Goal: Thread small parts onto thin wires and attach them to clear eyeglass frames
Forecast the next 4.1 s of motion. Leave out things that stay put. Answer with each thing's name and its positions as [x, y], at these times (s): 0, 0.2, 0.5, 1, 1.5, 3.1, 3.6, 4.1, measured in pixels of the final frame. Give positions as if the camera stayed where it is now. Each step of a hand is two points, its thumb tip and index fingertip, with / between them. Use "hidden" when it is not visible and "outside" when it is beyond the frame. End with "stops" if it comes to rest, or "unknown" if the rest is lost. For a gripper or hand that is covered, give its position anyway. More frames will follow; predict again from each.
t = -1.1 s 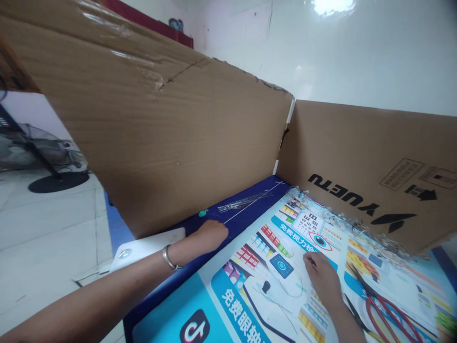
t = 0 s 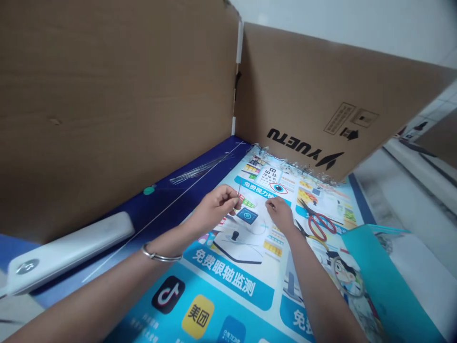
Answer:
thin metal wire: [239, 193] [244, 195] [230, 199] [231, 216] [227, 209] hidden hidden [249, 234]
left hand: [239, 200]/[239, 201] [242, 204]/[245, 202] [229, 203]/[233, 205] [230, 213]/[229, 216] [225, 208]/[226, 211] unknown
right hand: [271, 206]/[268, 206] [271, 205]/[268, 205] [261, 213]/[256, 215] [245, 246]/[242, 249] [251, 252]/[250, 248] unknown

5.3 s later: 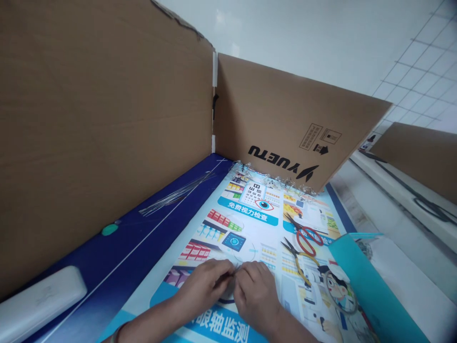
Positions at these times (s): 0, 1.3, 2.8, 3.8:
left hand: [225, 278]/[232, 280] [230, 279]/[223, 291] [232, 281]/[236, 286] [236, 281]/[236, 288]
right hand: [241, 282]/[236, 281] [235, 276]/[234, 278] [249, 266]/[247, 275] [288, 231]/[286, 231]

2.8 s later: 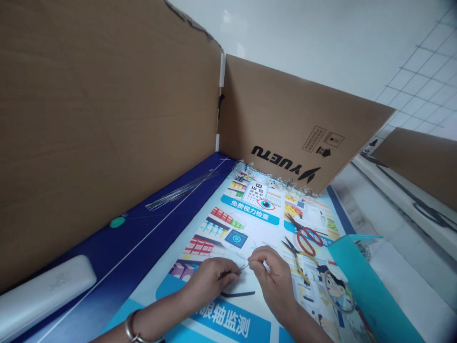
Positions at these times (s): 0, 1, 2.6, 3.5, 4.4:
right hand: [254, 260]/[252, 268] [291, 230]/[288, 229] [274, 227]/[273, 227] [293, 231]/[288, 232] [299, 264]/[290, 251]

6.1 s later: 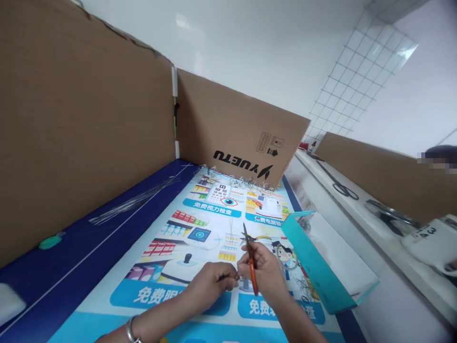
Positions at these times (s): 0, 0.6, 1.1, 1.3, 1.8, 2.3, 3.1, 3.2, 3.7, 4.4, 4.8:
red-handled scissors: [251, 258] [288, 251] [304, 247] [302, 254] [301, 256] [300, 264] [299, 265] [298, 265] [316, 268] [338, 272] [294, 256]
thin metal wire: [238, 273] [272, 254] [286, 244] [289, 242] [286, 240] [287, 244] [286, 247] [286, 247] hidden hidden [255, 252]
left hand: [234, 282]/[233, 290] [274, 257]/[270, 268] [286, 247]/[289, 250] [289, 242]/[293, 243] [287, 240]/[289, 244] [290, 245]/[291, 251] [288, 248]/[291, 254] [288, 249]/[292, 255] [323, 247]/[328, 255] [329, 246]/[327, 251] [254, 250]/[252, 257]
right hand: [238, 266]/[243, 249] [273, 254]/[277, 242] [293, 249]/[294, 239] [293, 254]/[291, 247] [295, 259]/[290, 253] [292, 263]/[288, 250] stops

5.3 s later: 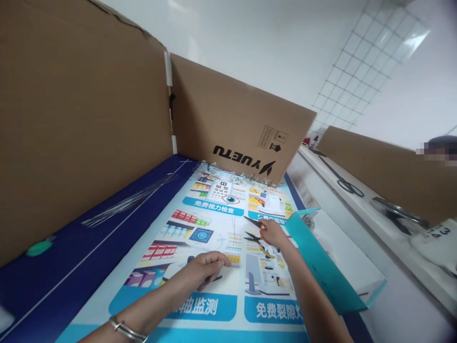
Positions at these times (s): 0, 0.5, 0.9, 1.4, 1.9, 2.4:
thin metal wire: [230, 261] [218, 247] [213, 256] [181, 264] [153, 260] hidden
left hand: [228, 258]/[230, 265] [218, 246]/[216, 258] [213, 253]/[208, 264] [164, 266]/[172, 267] [133, 265]/[134, 271] [115, 236]/[126, 239]
right hand: [265, 230]/[261, 223] [223, 248]/[216, 247] [220, 252]/[218, 257] [196, 263]/[194, 270] [174, 266]/[170, 274] [170, 263]/[166, 271]

